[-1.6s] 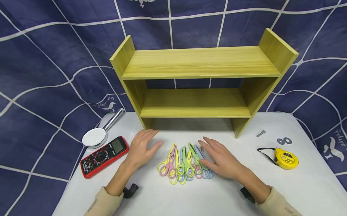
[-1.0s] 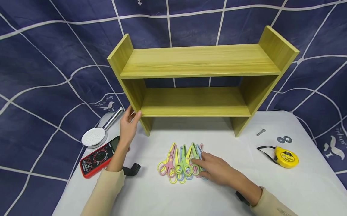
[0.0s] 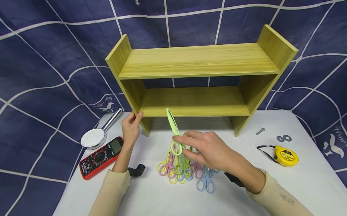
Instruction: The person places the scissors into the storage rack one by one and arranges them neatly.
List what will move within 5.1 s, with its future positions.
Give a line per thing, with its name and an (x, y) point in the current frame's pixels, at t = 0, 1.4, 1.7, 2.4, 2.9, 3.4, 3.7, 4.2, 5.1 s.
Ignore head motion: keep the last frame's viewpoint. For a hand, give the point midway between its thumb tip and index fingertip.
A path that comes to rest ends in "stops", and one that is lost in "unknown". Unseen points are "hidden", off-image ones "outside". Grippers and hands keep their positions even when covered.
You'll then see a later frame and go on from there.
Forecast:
green scissors: (176, 133) (141, 64) stops
green scissors: (183, 164) (183, 164) (183, 164) (183, 164) (185, 161) (185, 162) (180, 155) (181, 116) (172, 73)
right hand: (177, 147) (138, 68) (138, 67) (172, 167) (180, 176) (182, 176) (177, 167) (174, 130) (172, 74)

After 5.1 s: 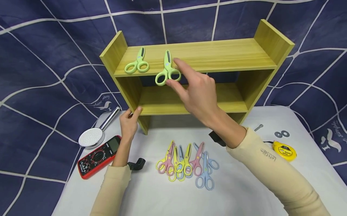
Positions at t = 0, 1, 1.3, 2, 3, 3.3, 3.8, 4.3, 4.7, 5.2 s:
green scissors: (168, 70) (165, 60) stops
yellow scissors: (187, 161) (187, 161) (187, 161) (186, 157) (184, 136) (190, 106) (193, 86) (191, 72) (190, 60) (190, 58)
right hand: (168, 70) (166, 94) (173, 144) (180, 173) (180, 150) (184, 122) (191, 96) (192, 77) (191, 60) (195, 68)

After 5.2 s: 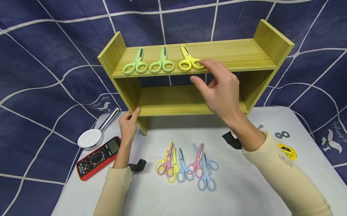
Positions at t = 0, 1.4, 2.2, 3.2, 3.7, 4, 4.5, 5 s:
blue scissors: (183, 166) (183, 165) (183, 164) (223, 86) (235, 65) (229, 57) (221, 61) (216, 59)
right hand: (193, 69) (180, 180) (183, 177) (229, 96) (244, 63) (239, 51) (231, 58) (224, 57)

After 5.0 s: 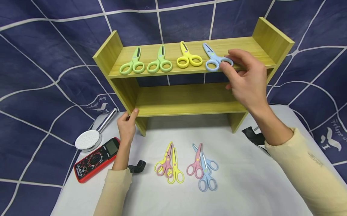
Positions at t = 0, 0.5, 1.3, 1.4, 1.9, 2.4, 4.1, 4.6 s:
blue scissors: (206, 173) (206, 173) (206, 171) (206, 171) (207, 162) (254, 98) (246, 54) (246, 54)
right hand: (223, 55) (224, 60) (202, 190) (202, 190) (205, 179) (248, 117) unknown

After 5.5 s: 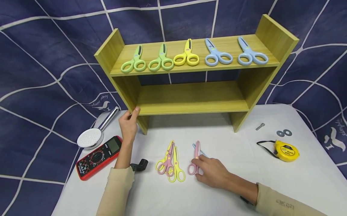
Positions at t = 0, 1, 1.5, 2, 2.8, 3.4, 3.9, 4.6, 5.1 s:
pink scissors: (197, 158) (167, 118) (153, 103) stops
pink scissors: (168, 161) (168, 161) (168, 161) (168, 161) (169, 159) (169, 160) (167, 149) (172, 123) (174, 118)
right hand: (193, 171) (165, 125) (147, 107) (150, 120) (162, 172) (165, 173) (164, 162) (173, 133) (178, 123)

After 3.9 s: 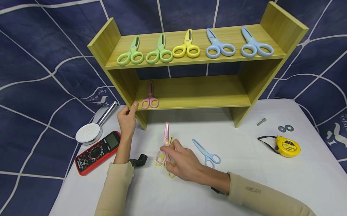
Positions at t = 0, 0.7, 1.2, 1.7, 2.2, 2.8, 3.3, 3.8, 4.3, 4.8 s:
pink scissors: (166, 145) (172, 119) (173, 114) (174, 100) (173, 97) stops
yellow scissors: (172, 172) (172, 172) (172, 172) (172, 172) (172, 172) (175, 162) (175, 162) (178, 167) (182, 153) (195, 121)
right hand: (163, 158) (172, 129) (177, 119) (173, 106) (170, 111) (170, 180) (174, 172) (177, 180) (178, 166) (190, 132)

